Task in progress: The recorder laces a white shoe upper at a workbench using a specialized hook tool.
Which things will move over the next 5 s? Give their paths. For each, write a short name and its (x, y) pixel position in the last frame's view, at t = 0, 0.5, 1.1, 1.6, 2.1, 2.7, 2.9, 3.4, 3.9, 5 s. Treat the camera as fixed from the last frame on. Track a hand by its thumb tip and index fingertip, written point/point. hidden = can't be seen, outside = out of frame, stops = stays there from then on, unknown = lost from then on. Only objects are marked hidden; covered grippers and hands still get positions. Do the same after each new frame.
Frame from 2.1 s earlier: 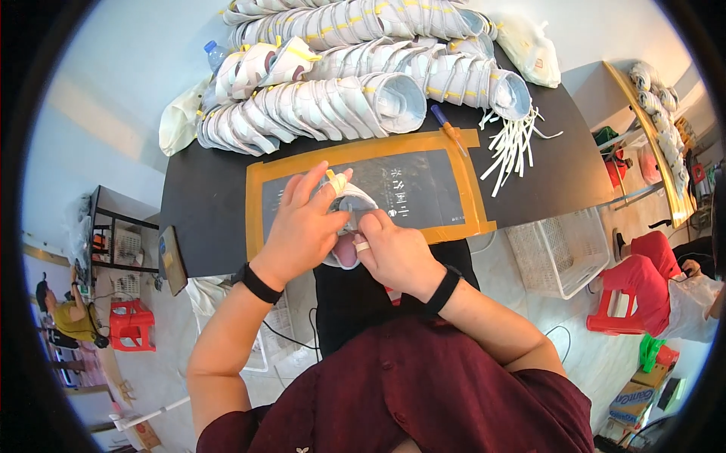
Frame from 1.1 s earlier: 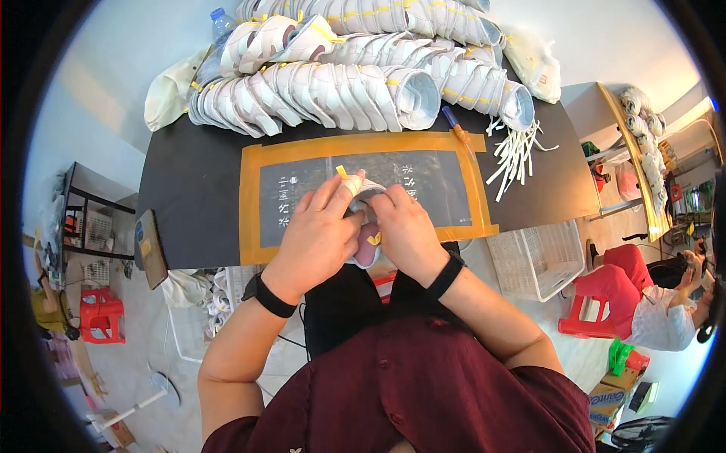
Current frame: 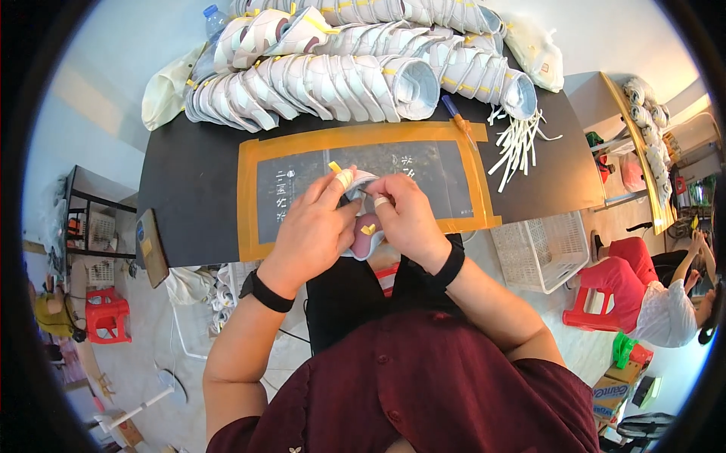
left hand: (349, 226)/(357, 206) (346, 201)/(346, 187) (341, 189)/(338, 184) (342, 189)/(339, 186) (340, 191)/(339, 185) (340, 185)/(336, 182) (341, 187)/(337, 184) (343, 186)/(339, 184) (340, 186)/(334, 184) (344, 189)/(354, 187)
right hand: (378, 198)/(374, 189) (367, 215)/(364, 201) (374, 221)/(370, 206) (376, 222)/(373, 209) (373, 222)/(372, 211) (362, 217)/(363, 212) (368, 214)/(370, 206) (359, 221)/(361, 204) (361, 224)/(363, 197) (363, 231)/(351, 210)

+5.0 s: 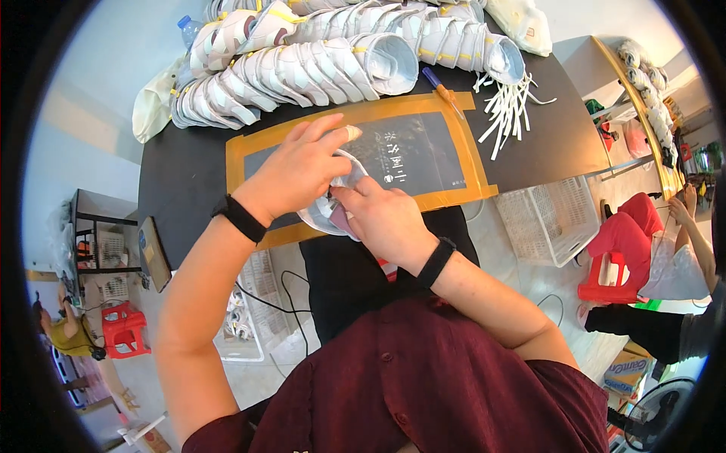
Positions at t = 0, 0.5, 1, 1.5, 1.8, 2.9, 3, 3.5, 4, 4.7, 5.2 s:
white shoe upper: (334, 196) (329, 198) (328, 199) (328, 195) (331, 193) (316, 191) (316, 188) (318, 191) (326, 202) stops
left hand: (328, 173)/(337, 170) (327, 179)/(330, 172) (328, 177)/(334, 171) (322, 176)/(323, 168) (327, 170)/(323, 165) (312, 170)/(303, 170) (314, 170)/(304, 170) (308, 175)/(308, 171) (301, 208)/(310, 198) (302, 212)/(302, 206) (306, 203)/(303, 198)
right hand: (352, 214)/(338, 194) (347, 217)/(338, 194) (342, 219)/(346, 203) (347, 215)/(340, 181) (342, 212)/(340, 187) (329, 214)/(329, 186) (329, 213)/(328, 185) (333, 212)/(334, 188) (352, 224)/(340, 211) (348, 227)/(334, 208) (347, 224)/(325, 203)

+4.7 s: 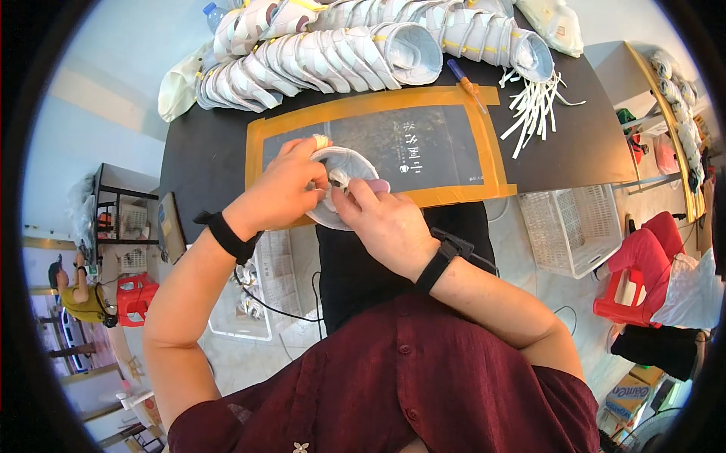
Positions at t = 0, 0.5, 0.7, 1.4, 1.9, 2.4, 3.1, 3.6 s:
left hand: (317, 196)/(317, 190) (321, 187)/(318, 183) (317, 196)/(316, 188) (316, 192)/(316, 184) (316, 187)/(317, 180) (322, 186)/(321, 179) (317, 173)/(317, 170) (317, 181)/(320, 173)
right hand: (361, 215)/(348, 195) (361, 211)/(340, 189) (363, 212)/(341, 190) (358, 217)/(344, 195) (359, 214)/(341, 191) (355, 211)/(337, 190) (353, 208)/(336, 182) (354, 206)/(339, 183)

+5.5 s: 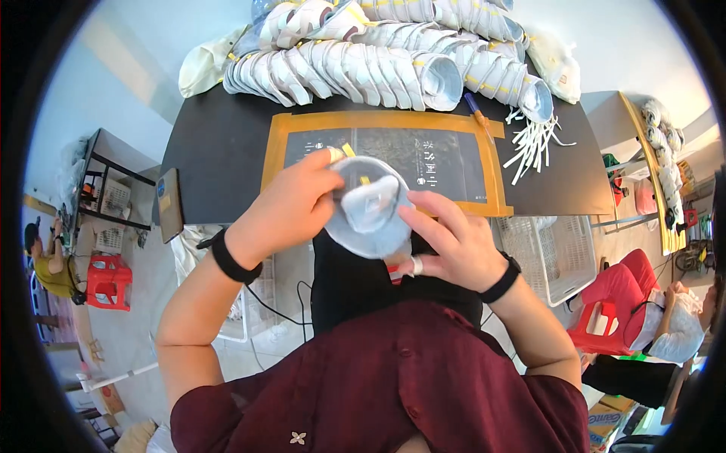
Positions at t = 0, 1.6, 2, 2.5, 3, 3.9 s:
white shoe upper: (368, 207) (329, 249) hidden hidden hidden hidden
white shoe upper: (439, 83) (439, 83) (439, 83) (437, 87) (427, 149) (409, 190)
small lacing hook tool: (396, 204) hidden hidden hidden hidden (419, 165)
left hand: (326, 197)/(337, 188) (330, 277)/(311, 240) (200, 281)/(185, 271) (321, 269)/(319, 255) (323, 232)/(321, 202) (382, 204)/(378, 185)
right hand: (404, 264)/(403, 211) (354, 257)/(334, 238) (386, 223)/(372, 214) (437, 116)/(433, 106) (467, 139)/(457, 135) (421, 179)/(433, 126)

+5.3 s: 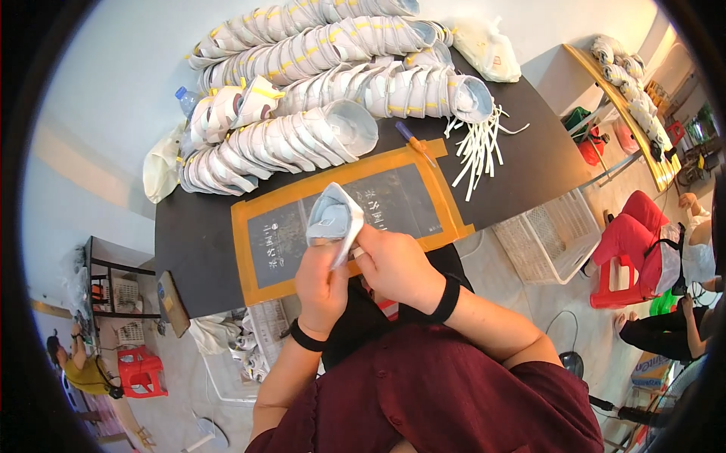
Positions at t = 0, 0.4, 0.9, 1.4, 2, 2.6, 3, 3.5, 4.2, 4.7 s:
white shoe upper: (335, 224) (306, 230) (347, 240) (334, 225) (330, 235) (317, 228) (317, 226) (316, 232) (315, 229) (307, 231)
small lacing hook tool: hidden hidden (444, 176) (368, 213) (359, 220) (355, 215) (339, 242) (334, 245) hidden hidden
white shoelace: hidden hidden hidden (403, 183) (391, 192) (362, 202) (355, 203) (354, 206) (357, 193) (360, 195)
left hand: (345, 261)/(340, 246) (306, 250)/(311, 244) (326, 252)/(329, 238) (330, 239)/(333, 230) (343, 252)/(339, 240) (326, 242)/(323, 235) (325, 245)/(321, 234) (325, 248)/(320, 238) (317, 251)/(316, 252) (312, 244)/(316, 248)
right hand: (358, 250)/(361, 243) (379, 270)/(379, 264) (460, 180)/(454, 173) (365, 224)/(366, 220) (356, 239)/(359, 236) (362, 229)/(361, 216) (350, 249)/(348, 248) (351, 251)/(344, 246) (323, 249)/(327, 244) (311, 245)/(309, 239)

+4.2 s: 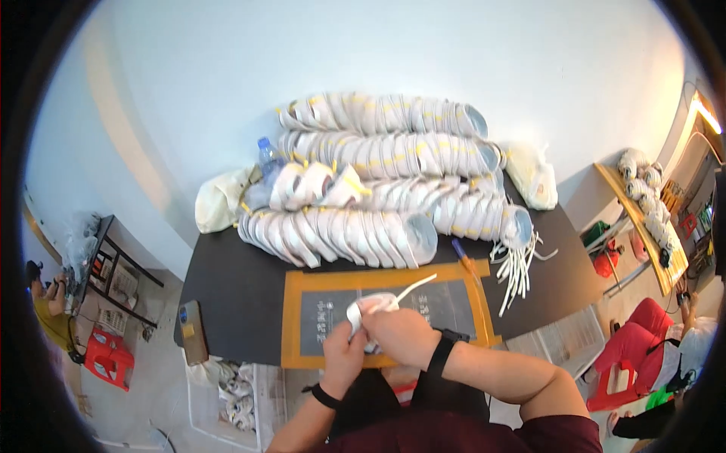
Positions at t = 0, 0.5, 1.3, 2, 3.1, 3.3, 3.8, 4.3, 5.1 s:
white shoe upper: (370, 314) (366, 316) (363, 331) (360, 326) (367, 329) (367, 330) (380, 336) (368, 361) (390, 395)
small lacing hook tool: hidden hidden hidden hidden hidden hidden (388, 333) (393, 351) (401, 382)
white shoelace: (408, 290) (412, 293) hidden hidden hidden hidden (382, 349) (385, 372) (385, 399)
left hand: (361, 331)/(359, 332) (359, 325)/(361, 329) (354, 328)/(361, 323) (350, 328)/(357, 326) (357, 324)/(363, 321) (359, 325)/(364, 325) (371, 337)/(374, 334) (355, 370)/(355, 364) (372, 412)/(384, 409)
right hand: (374, 332)/(376, 328) (363, 326)/(360, 320) (356, 326)/(362, 322) (362, 334)/(361, 330) (374, 331)/(368, 325) (365, 322)/(366, 320) (400, 340)/(403, 328) (458, 343)/(458, 337) (405, 403)/(402, 398)

